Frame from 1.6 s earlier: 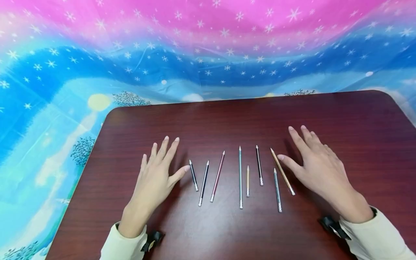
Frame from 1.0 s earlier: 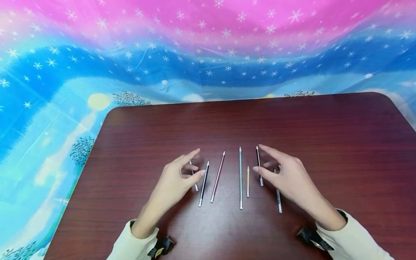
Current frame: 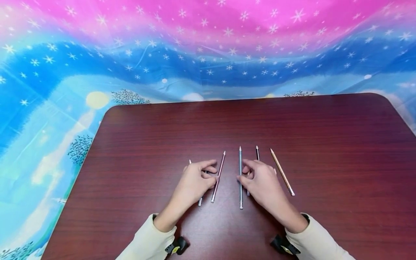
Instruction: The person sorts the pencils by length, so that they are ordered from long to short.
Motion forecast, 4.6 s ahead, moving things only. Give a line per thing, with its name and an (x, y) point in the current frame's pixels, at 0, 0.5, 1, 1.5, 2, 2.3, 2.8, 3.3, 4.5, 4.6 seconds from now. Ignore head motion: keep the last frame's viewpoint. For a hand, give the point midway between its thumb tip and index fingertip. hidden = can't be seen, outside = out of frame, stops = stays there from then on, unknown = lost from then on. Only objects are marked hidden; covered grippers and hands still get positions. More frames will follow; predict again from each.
teal pencil: (240, 178) (241, 178) (236, 178) (237, 178) (237, 177) (237, 177) (237, 177) (238, 177) (227, 164) (222, 158)
pink patterned pencil: (218, 177) (220, 177) (219, 177) (221, 177) (221, 177) (221, 177) (221, 176) (221, 177) (209, 167) (205, 163)
left hand: (218, 170) (221, 171) (222, 172) (224, 173) (224, 172) (224, 173) (224, 173) (223, 173) (211, 161) (208, 158)
right hand: (243, 170) (242, 171) (238, 173) (240, 174) (240, 174) (240, 174) (240, 176) (241, 177) (228, 159) (224, 155)

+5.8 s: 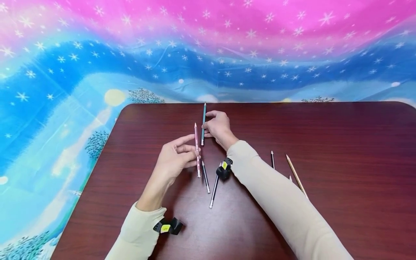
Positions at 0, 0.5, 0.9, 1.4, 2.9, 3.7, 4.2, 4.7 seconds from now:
teal pencil: (203, 124) (199, 123) (198, 124) (198, 124) (202, 124) (204, 124) (212, 114) (212, 114)
pink patterned pencil: (198, 150) (195, 149) (193, 148) (192, 148) (192, 148) (193, 149) (193, 146) (201, 135)
left hand: (199, 144) (197, 143) (195, 142) (193, 142) (194, 143) (194, 143) (195, 141) (202, 130)
right hand: (205, 120) (203, 119) (203, 120) (204, 120) (204, 120) (203, 120) (204, 120) (220, 120)

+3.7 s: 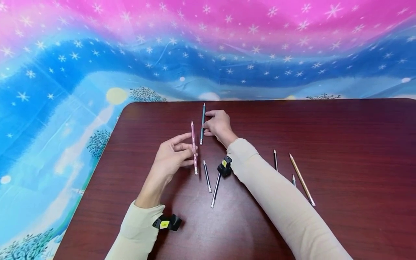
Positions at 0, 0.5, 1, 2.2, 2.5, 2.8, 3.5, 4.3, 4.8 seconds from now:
teal pencil: (203, 124) (205, 110) stops
pink patterned pencil: (194, 148) (195, 145) (202, 134) (211, 124) (212, 125) (212, 126) (210, 126) stops
left hand: (195, 142) (196, 140) (204, 128) (213, 120) (215, 121) (215, 121) (214, 121) stops
right hand: (205, 119) (205, 118) (222, 119) (257, 135) (262, 135) (264, 135) (268, 134) (271, 134) (272, 134)

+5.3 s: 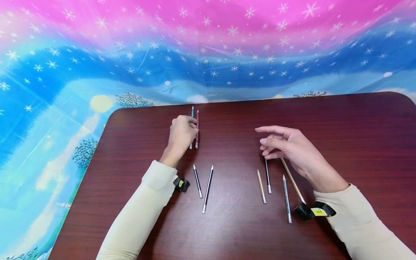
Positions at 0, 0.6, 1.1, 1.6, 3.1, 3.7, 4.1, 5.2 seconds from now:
left hand: (199, 125) (199, 125) (199, 125) (198, 125) (199, 126) (200, 126) (199, 126) (204, 167)
right hand: (260, 136) (260, 136) (261, 136) (262, 136) (263, 136) (264, 136) (267, 136) (288, 151)

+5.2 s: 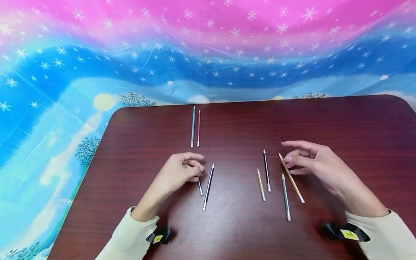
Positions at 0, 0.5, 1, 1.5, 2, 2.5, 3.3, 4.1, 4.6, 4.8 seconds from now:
long yellow pencil: (291, 178) (291, 178) (291, 178) (291, 178) (291, 178) (290, 178) (291, 177) (292, 176) (281, 164) (272, 159)
left hand: (205, 165) (211, 177) (209, 178) (210, 179) (213, 183) (216, 184) (218, 183) (218, 182) (212, 176) (211, 175)
right hand: (287, 150) (293, 158) (294, 160) (293, 163) (291, 167) (287, 172) (290, 170) (291, 169) (280, 157) (271, 152)

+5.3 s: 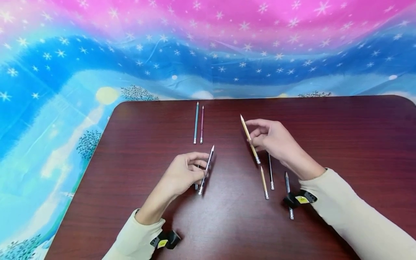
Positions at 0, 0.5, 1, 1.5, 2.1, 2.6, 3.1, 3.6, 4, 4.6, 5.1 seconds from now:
long yellow pencil: (250, 140) (226, 128) (215, 122) (211, 123) stops
long dark navy pencil: (207, 170) (203, 166) (200, 163) (197, 161) stops
left hand: (209, 167) (205, 162) (201, 159) stops
right hand: (250, 132) (227, 121) (217, 115) (213, 117) stops

